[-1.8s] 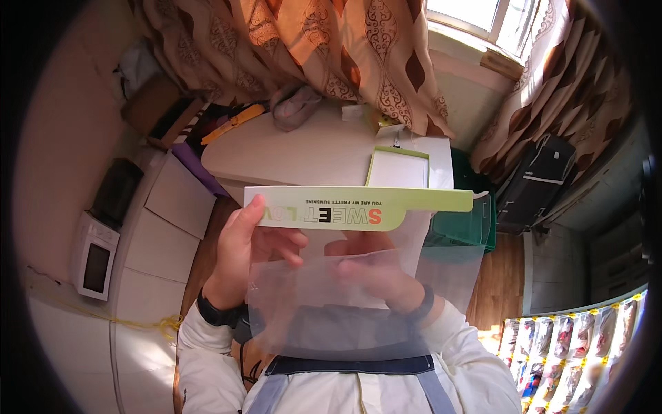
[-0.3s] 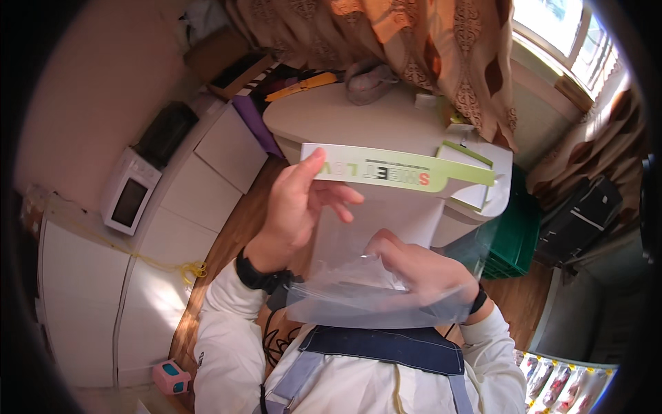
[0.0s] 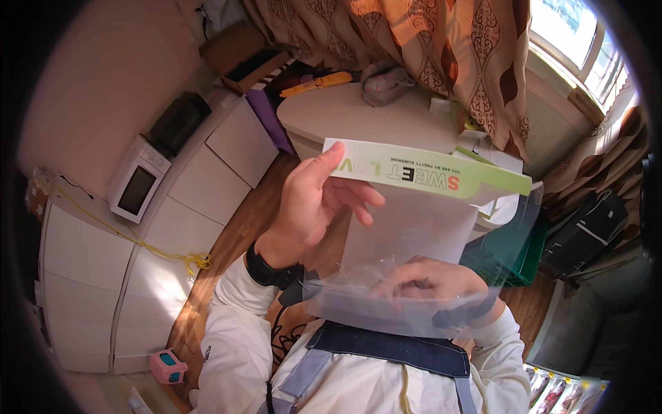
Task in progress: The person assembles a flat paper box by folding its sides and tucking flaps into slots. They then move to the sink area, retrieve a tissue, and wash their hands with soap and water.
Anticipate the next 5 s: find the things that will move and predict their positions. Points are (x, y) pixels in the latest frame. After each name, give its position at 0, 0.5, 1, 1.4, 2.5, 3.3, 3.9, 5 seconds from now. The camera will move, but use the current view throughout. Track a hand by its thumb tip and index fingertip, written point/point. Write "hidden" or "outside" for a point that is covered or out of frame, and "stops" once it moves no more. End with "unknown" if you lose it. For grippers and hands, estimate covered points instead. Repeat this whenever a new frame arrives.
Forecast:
green and white cake box sleeve with clear panels: (414, 223) (471, 227) (480, 215) (487, 218) (500, 232) (462, 224) (497, 280) (556, 373)
thin clear plastic film: (378, 290) (434, 264) (445, 282) (457, 283) (459, 290) (428, 280) (420, 285) (516, 376)
left hand: (331, 142)/(373, 161) (334, 219)/(387, 215) (398, 242)/(395, 257) (412, 234)/(409, 254) (410, 206)/(421, 213) (382, 200)/(388, 218) (354, 263)/(373, 265) (505, 379)/(502, 390)
right hand: (398, 303)/(369, 282) (463, 263)/(468, 232) (441, 263)/(428, 269) (438, 240)/(427, 253) (425, 219)/(422, 238) (438, 229)/(432, 230) (443, 238)/(439, 235) (537, 332)/(536, 338)

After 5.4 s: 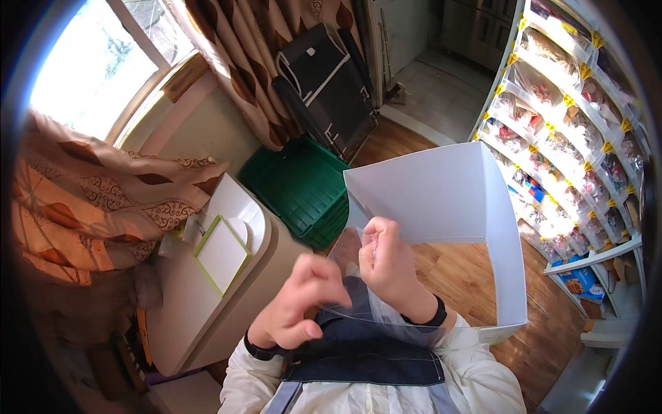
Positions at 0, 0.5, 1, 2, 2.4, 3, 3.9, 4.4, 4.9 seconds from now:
green and white cake box sleeve with clear panels: (434, 233) (392, 126) (404, 81) (416, 30) (403, 21) (442, 43) (527, 58) (566, 83) (588, 106)
thin clear plastic film: (383, 295) (367, 185) (385, 100) (463, 100) (474, 101) (465, 81) (530, 82) (560, 108) (580, 124)
left hand: (324, 322)/(341, 287) (341, 135)/(329, 110) (362, 81)/(364, 68) (377, 14)/(375, 15) (380, 4)/(377, 2) (421, 23)/(417, 21) (519, 45)/(519, 40) (560, 71)/(563, 69) (586, 92)/(588, 91)
right hand: (365, 243)/(368, 230) (344, 146)/(345, 133) (366, 89)/(370, 76) (475, 87)/(474, 86) (475, 109)/(475, 104) (467, 77)/(467, 88) (528, 77)/(528, 81) (566, 112)/(565, 116) (582, 121)/(582, 123)

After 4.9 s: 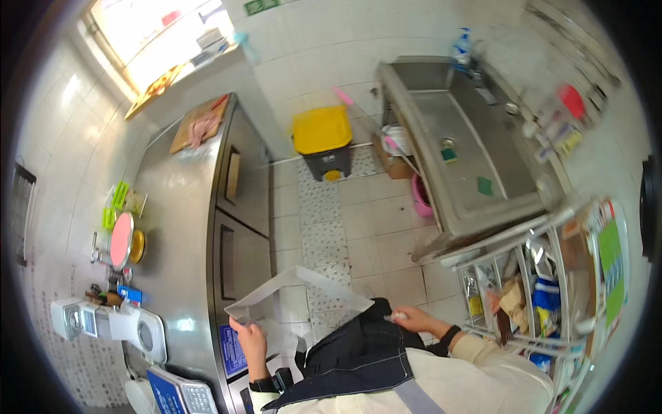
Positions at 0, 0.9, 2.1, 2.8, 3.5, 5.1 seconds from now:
green and white cake box sleeve with clear panels: (295, 305) (270, 179) (249, 184) (268, 198) (375, 307) (305, 186)
thin clear plastic film: (396, 317) (364, 151) (308, 139) (308, 139) hidden hidden
translucent plastic water scoop: (387, 64) (387, 64) (394, 59) (373, 56) (168, 275) (423, 170)
left hand: (250, 325)/(230, 311) (232, 191)/(220, 193) (259, 216)/(254, 219) (266, 237)/(263, 243) (415, 296)/(433, 302) (280, 168)/(280, 155)
right hand: (395, 320)/(391, 315) (357, 146)/(362, 147) (389, 64)/(392, 73) (379, 57)/(383, 61) (174, 229)/(186, 238) (435, 214)/(437, 213)

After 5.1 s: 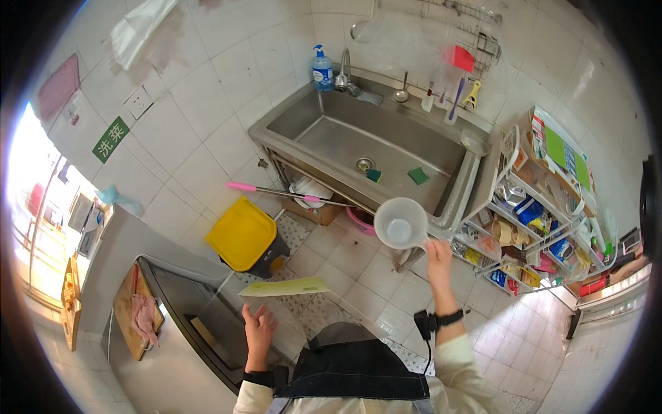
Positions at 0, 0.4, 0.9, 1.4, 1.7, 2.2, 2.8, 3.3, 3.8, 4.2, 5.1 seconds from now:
green and white cake box sleeve with clear panels: (298, 310) (281, 299) (311, 286) (389, 296) (466, 336) (540, 371) (591, 377) hidden hidden (630, 294) (620, 323)
translucent plastic water scoop: (401, 224) (446, 193) (454, 206) (456, 214) (456, 214) hidden hidden hidden hidden hidden hidden
left hand: (263, 315)/(248, 302) (239, 314)/(225, 305) (263, 280)/(249, 264) (360, 287)/(356, 263) (456, 317)/(464, 295) (546, 341)/(555, 329) (597, 323)/(603, 313) unknown
right hand: (429, 245)/(427, 242) (452, 218)/(455, 217) (445, 232)/(453, 232) (415, 399)/(402, 395) outside/(400, 410) (530, 404)/(531, 401) unknown

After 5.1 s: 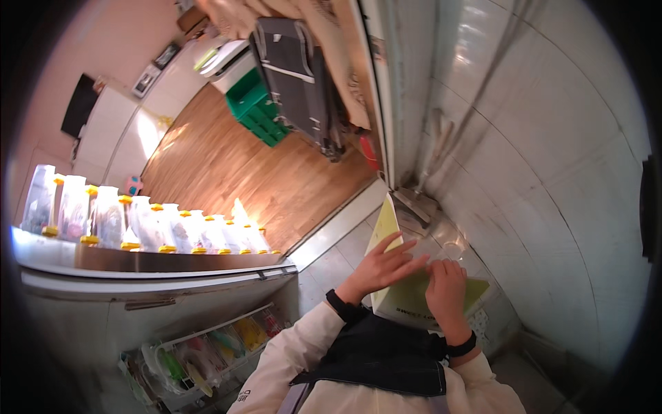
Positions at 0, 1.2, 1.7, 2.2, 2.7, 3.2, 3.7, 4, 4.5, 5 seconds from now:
green and white cake box sleeve with clear panels: (419, 269) (447, 264) (447, 302) (472, 303) (417, 296) (391, 292) (365, 268) (360, 246) (288, 240) (230, 200)
left hand: (405, 266)/(426, 254) (431, 207)/(437, 183) (409, 231)/(424, 205) (416, 300)/(443, 280) (401, 311)/(404, 292) (381, 304)/(363, 303) (389, 294)/(367, 295) (320, 265)/(318, 219) (271, 248)/(249, 234) (217, 208)/(208, 207)
right hand: (431, 274)/(431, 272) (492, 309)/(493, 309) (536, 310)/(527, 310) (445, 297)/(454, 300) (408, 294)/(415, 287) (421, 300)/(434, 277) (423, 282)/(442, 261) (450, 221)/(451, 230) (326, 164)/(315, 147) (230, 201)/(226, 180)

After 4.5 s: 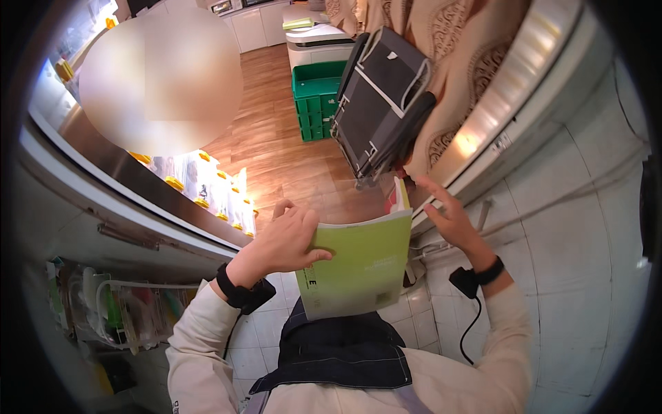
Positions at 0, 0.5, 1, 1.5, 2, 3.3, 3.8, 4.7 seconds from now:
green and white cake box sleeve with clear panels: (354, 254) (296, 177) (268, 93) (238, 53) (220, 33) (253, 5) outside outside
left hand: (329, 253)/(310, 227) (275, 176)/(260, 167) (248, 106)/(243, 105) (228, 65)/(227, 64) (209, 47)/(208, 45) (242, 1)/(245, 0) outside outside
right hand: (425, 206)/(421, 185) (294, 177)/(301, 154) (261, 96)/(264, 85) (235, 60)/(233, 50) (249, 21)/(240, 17) (272, 3)/(273, 7) (285, 1)/(283, 4) (291, 1)/(292, 0)

